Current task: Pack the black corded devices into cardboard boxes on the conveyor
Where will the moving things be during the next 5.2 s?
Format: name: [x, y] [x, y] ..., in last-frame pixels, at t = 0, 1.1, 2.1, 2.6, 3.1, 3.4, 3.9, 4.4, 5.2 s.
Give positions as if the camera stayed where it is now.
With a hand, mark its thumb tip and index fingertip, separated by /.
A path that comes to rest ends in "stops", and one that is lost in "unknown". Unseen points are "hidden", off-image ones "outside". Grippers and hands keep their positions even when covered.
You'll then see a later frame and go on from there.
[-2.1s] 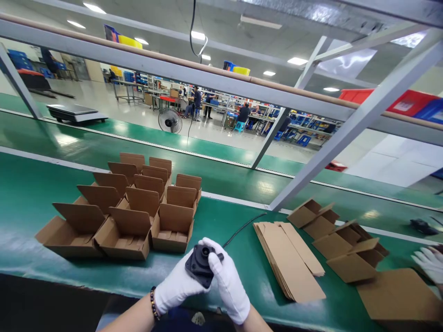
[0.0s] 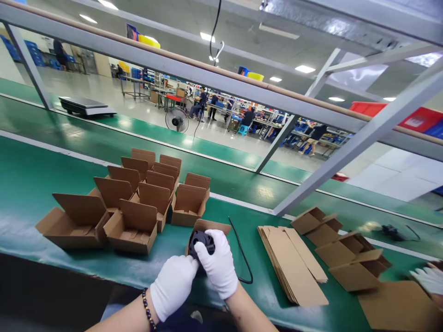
black corded device: [201, 245] [200, 253] [218, 259] [208, 252] [200, 247] [217, 253] [216, 251] hidden hidden
small cardboard box: [206, 236] [216, 246] [219, 254] [214, 240] [213, 240] [214, 246] [212, 248] [212, 252] [208, 251]
left hand: [187, 266]/[194, 267] [206, 269]/[198, 227] [210, 248]/[205, 256] [204, 259]/[206, 264] [197, 255]/[196, 234] [203, 251]/[208, 242] [202, 247]/[195, 229] [207, 271]/[208, 244] [204, 254]/[209, 243]
right hand: [199, 244]/[206, 236] [199, 255]/[197, 255] [262, 240]/[254, 246] [217, 251]/[214, 252] [206, 253]/[205, 253] [228, 250]/[220, 240] [227, 250]/[228, 230] [221, 272]/[224, 243] [221, 265]/[216, 250]

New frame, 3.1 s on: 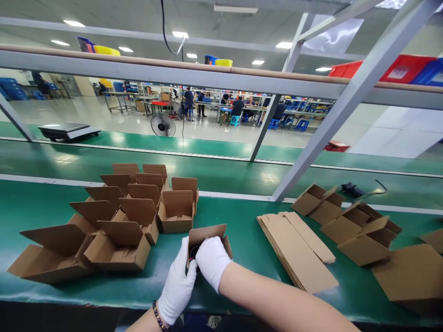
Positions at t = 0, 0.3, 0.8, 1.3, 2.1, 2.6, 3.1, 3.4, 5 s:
black corded device: [195, 252] [211, 256] [211, 253] hidden hidden hidden hidden hidden hidden
small cardboard box: [208, 242] [208, 248] [208, 250] [207, 255] [205, 253] [222, 216] [216, 177] [180, 174] [180, 174]
left hand: [191, 261]/[188, 239] [196, 255]/[202, 245] [196, 251]/[187, 234] [202, 276]/[199, 248] [197, 259]/[203, 246] [211, 255]/[211, 236] [213, 258]/[215, 248] [213, 258]/[216, 250] unknown
right hand: [201, 257]/[201, 257] [221, 250]/[212, 240] [221, 249]/[222, 228] [217, 275]/[217, 243] [217, 266]/[209, 252] [227, 215]/[220, 205] [219, 184]/[218, 173] [253, 229]/[265, 211] [275, 188]/[264, 178]

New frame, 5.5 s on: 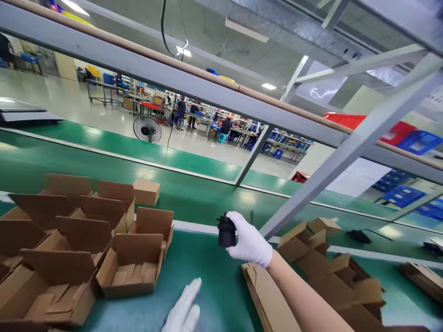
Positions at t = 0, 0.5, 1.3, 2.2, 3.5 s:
black corded device: [227, 231] outside outside outside outside
small cardboard box: [133, 265] [133, 265] [133, 265] [133, 265] [173, 273]

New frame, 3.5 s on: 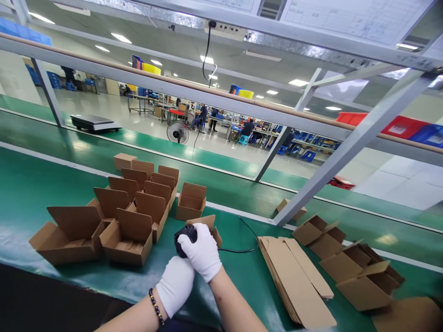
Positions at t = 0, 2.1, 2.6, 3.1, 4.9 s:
black corded device: [186, 240] [198, 241] [199, 245] [194, 251] hidden
small cardboard box: [206, 232] [207, 245] [205, 246] [204, 247] [198, 233]
left hand: [187, 264]/[192, 266] [199, 252]/[195, 230] unknown
right hand: [181, 237]/[189, 231] [193, 246]/[203, 237] [194, 252]/[204, 241] [200, 251]/[202, 252] [194, 252]/[194, 249]

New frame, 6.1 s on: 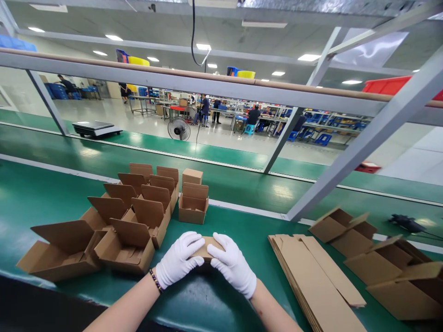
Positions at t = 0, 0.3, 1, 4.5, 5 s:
small cardboard box: [206, 249] [211, 248] [232, 188] hidden hidden
left hand: [199, 261]/[203, 241] [199, 254]/[204, 238] [207, 262]/[210, 254] unknown
right hand: [216, 261]/[211, 248] [210, 262]/[204, 249] [236, 192]/[234, 183] unknown

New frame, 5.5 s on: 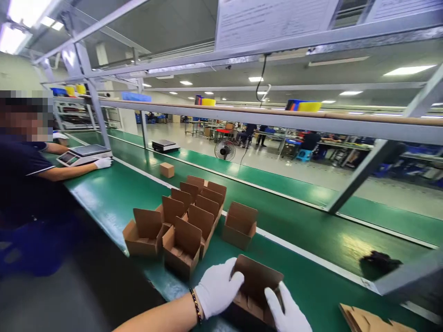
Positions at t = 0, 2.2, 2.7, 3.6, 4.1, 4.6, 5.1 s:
small cardboard box: [255, 290] [226, 253] [226, 253] [226, 253] [226, 253] [226, 253] [239, 289]
black corded device: [379, 265] [309, 235] [305, 238] [265, 286] [242, 288] [248, 289] [254, 290]
right hand: [270, 289]/[274, 281] [323, 240]/[314, 226] [310, 243]/[303, 228] outside/[253, 311] [266, 304]/[257, 275] unknown

